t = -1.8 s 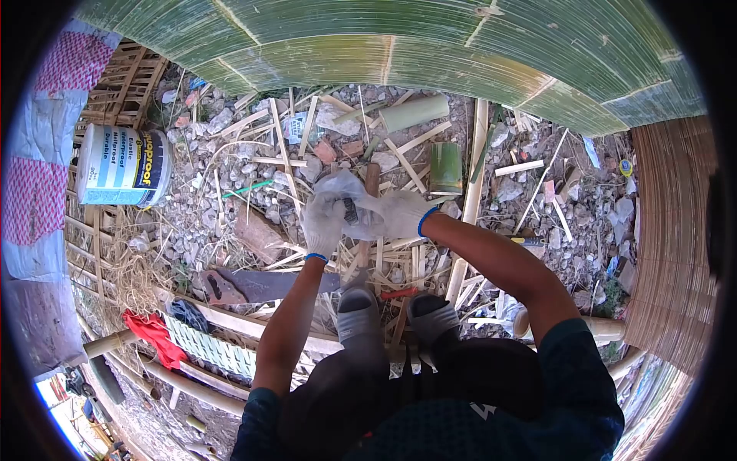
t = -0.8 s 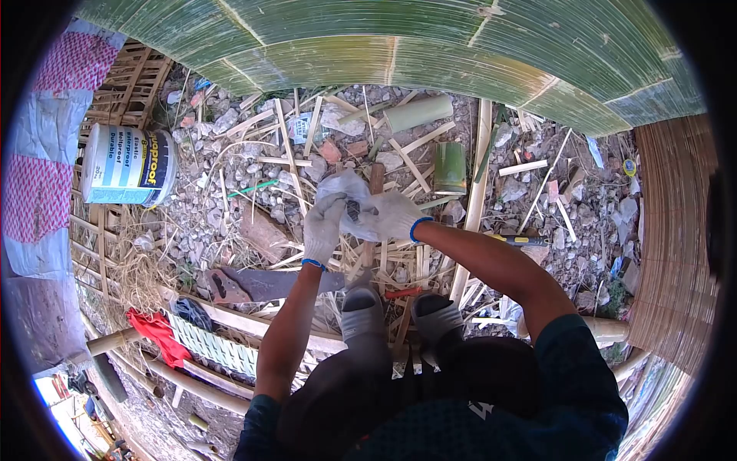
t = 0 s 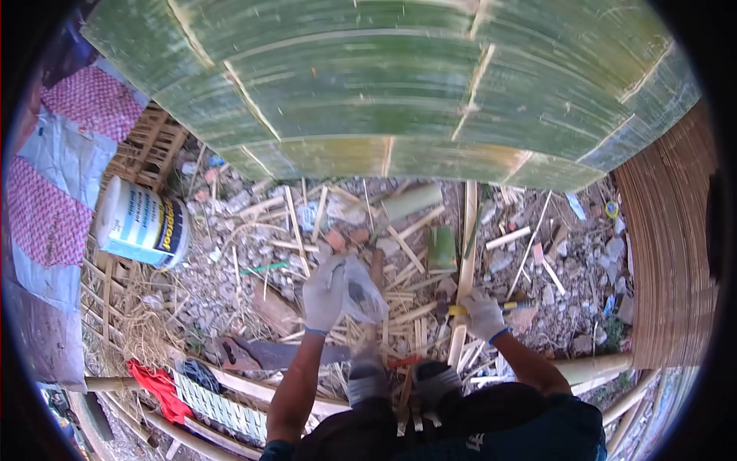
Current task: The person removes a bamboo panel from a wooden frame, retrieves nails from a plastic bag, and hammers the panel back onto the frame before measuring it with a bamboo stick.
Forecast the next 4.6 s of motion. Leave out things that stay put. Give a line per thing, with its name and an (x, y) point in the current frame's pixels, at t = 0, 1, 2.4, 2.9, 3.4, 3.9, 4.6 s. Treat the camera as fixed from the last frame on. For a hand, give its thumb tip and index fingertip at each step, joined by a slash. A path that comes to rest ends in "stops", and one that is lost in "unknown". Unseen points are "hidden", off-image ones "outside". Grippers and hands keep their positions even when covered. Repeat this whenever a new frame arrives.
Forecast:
yellow-handled hammer: (470, 309) (536, 236) hidden hidden hidden hidden hidden
right hand: (465, 315)/(464, 305) (525, 271)/(528, 277) unknown

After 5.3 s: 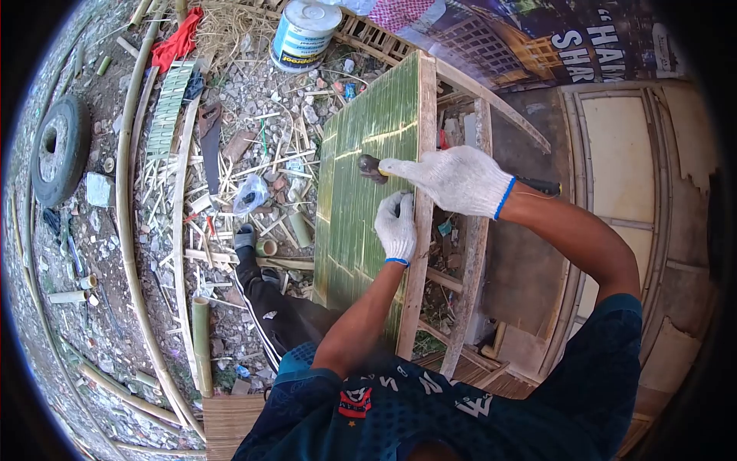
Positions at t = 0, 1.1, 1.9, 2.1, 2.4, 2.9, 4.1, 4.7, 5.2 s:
yellow-handled hammer: (383, 169) (392, 187) (381, 182) (383, 189) (372, 183) (384, 185) (395, 190) (412, 193) (436, 362)
left hand: (407, 194)/(405, 193) (414, 198)/(412, 201) (432, 226)/(399, 196) (434, 227)/(400, 198) (431, 227)/(398, 198) (431, 227)/(399, 197) (433, 229)/(404, 202) (433, 222)/(405, 196) (429, 217)/(399, 192)
right hand: (429, 178)/(388, 163) (438, 191)/(400, 179) (431, 186)/(388, 175) (427, 192)/(390, 183) (424, 188)/(380, 179) (428, 181)/(385, 173) (434, 199)/(396, 188) (442, 200)/(418, 180) (431, 364)/(430, 366)

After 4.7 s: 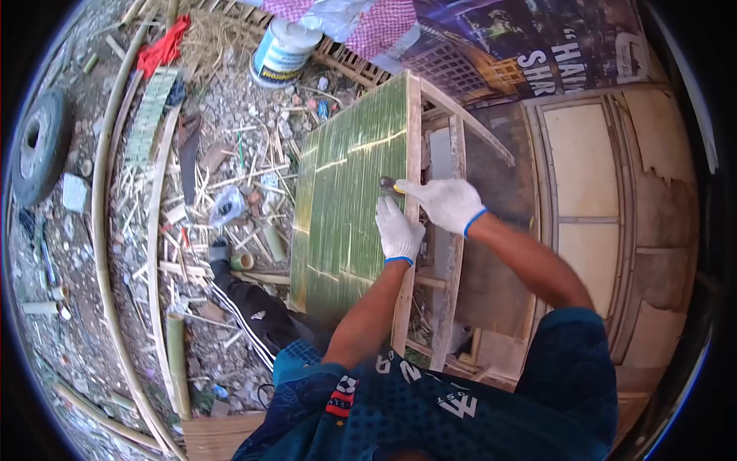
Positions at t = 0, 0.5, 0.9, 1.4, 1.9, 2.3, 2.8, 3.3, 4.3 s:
yellow-handled hammer: (398, 188) (427, 356) (401, 364) (356, 387) (345, 413) (392, 391) (384, 386) (389, 389) hidden
left hand: (414, 219)/(388, 196) (411, 214)/(382, 193) (384, 206)/(371, 183) (383, 348)/(413, 334) (381, 349)/(402, 332) (382, 350)/(398, 332) (381, 349)/(398, 331) (359, 350)/(378, 336) (224, 206)/(223, 205)
right hand: (426, 193)/(404, 175) (422, 357)/(421, 361) (397, 361)/(400, 364) (358, 381)/(358, 386) (347, 405)/(340, 410) (386, 381)/(406, 385) (379, 380)/(399, 381) (380, 379)/(399, 370) (378, 373)/(394, 392)

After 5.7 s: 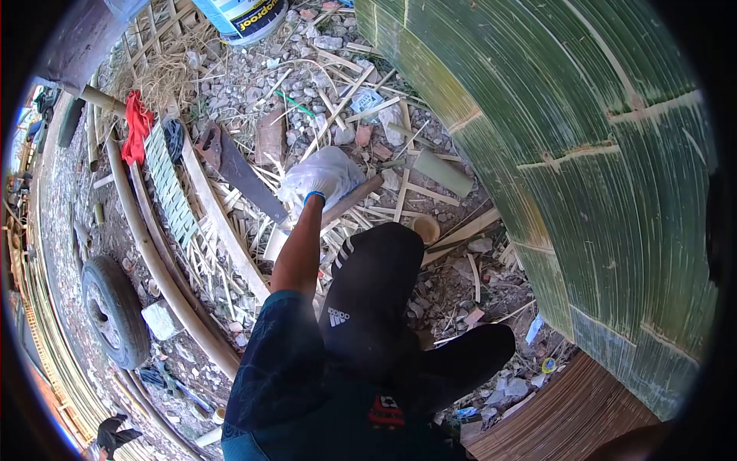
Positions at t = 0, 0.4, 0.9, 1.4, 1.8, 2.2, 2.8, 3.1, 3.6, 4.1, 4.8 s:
plastic bag of nails: (324, 180) (324, 179) (329, 180) (331, 175) (332, 175) (325, 179) (332, 165) (324, 172) (320, 181) (320, 182) (333, 210)
left hand: (335, 163)/(324, 157) (321, 167)/(318, 169) (362, 187)/(363, 185) (363, 181)/(354, 148) (329, 180)/(329, 172) (339, 173)/(337, 166) (348, 142)/(340, 140) (338, 157)/(333, 154) (340, 172)/(332, 166) (327, 173)/(320, 170) (327, 190)/(334, 173)

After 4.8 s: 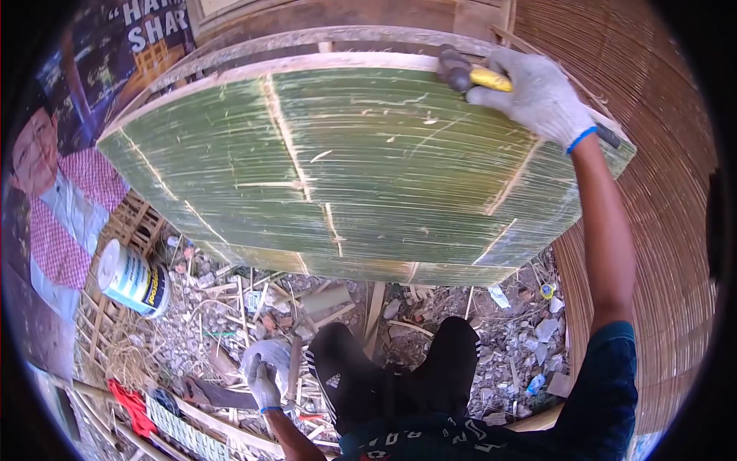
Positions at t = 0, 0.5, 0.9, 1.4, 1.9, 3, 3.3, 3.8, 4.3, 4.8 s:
yellow-handled hammer: (489, 78) (549, 184) (484, 342) (486, 304) (486, 187) (489, 181) (517, 213) (517, 224) (505, 205) (485, 156)
left hand: (261, 364)/(258, 353) (311, 194)/(313, 185) (464, 91)/(465, 85) (465, 87)/(467, 82) (463, 88)/(464, 81) (459, 87)/(463, 82) (437, 27)/(415, 32) (423, 39)/(395, 63) (422, 42)/(401, 64) (423, 44)/(408, 63)
right hand: (474, 99)/(496, 74) (531, 169)/(535, 162) (475, 336)/(469, 348) (470, 335)/(460, 341) (476, 207)/(477, 213) (473, 217)/(475, 216) (487, 222)/(486, 219) (491, 219)/(485, 224) (477, 207)/(483, 204) (477, 197)/(482, 204)

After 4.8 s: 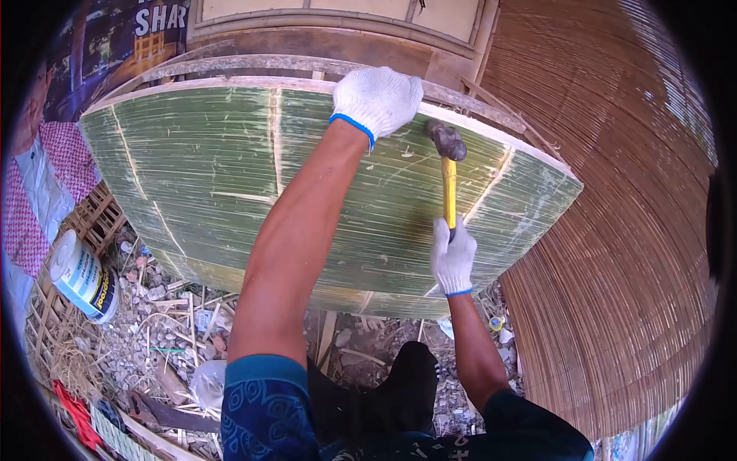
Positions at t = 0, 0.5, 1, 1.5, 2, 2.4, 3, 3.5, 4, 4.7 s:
yellow-handled hammer: (449, 188) (478, 208) (453, 180) (431, 296) (420, 332) (459, 302) (518, 85) hidden hidden hidden
left hand: (413, 89)/(396, 103) (410, 88)/(397, 100) (413, 81)/(391, 98) (437, 128)/(399, 104) (434, 140)/(389, 99) (433, 139)/(385, 106) (433, 129)/(388, 104) (248, 381)/(248, 379) (238, 379)/(240, 386) (229, 377)/(223, 380)
right hand: (440, 222)/(443, 230) (460, 229)/(460, 232) (447, 207)/(456, 220) (422, 320)/(420, 323) (408, 357)/(408, 370) (437, 327)/(433, 339) (519, 122)/(524, 138) (500, 133)/(514, 148) (502, 135)/(517, 148) (505, 136)/(514, 150)

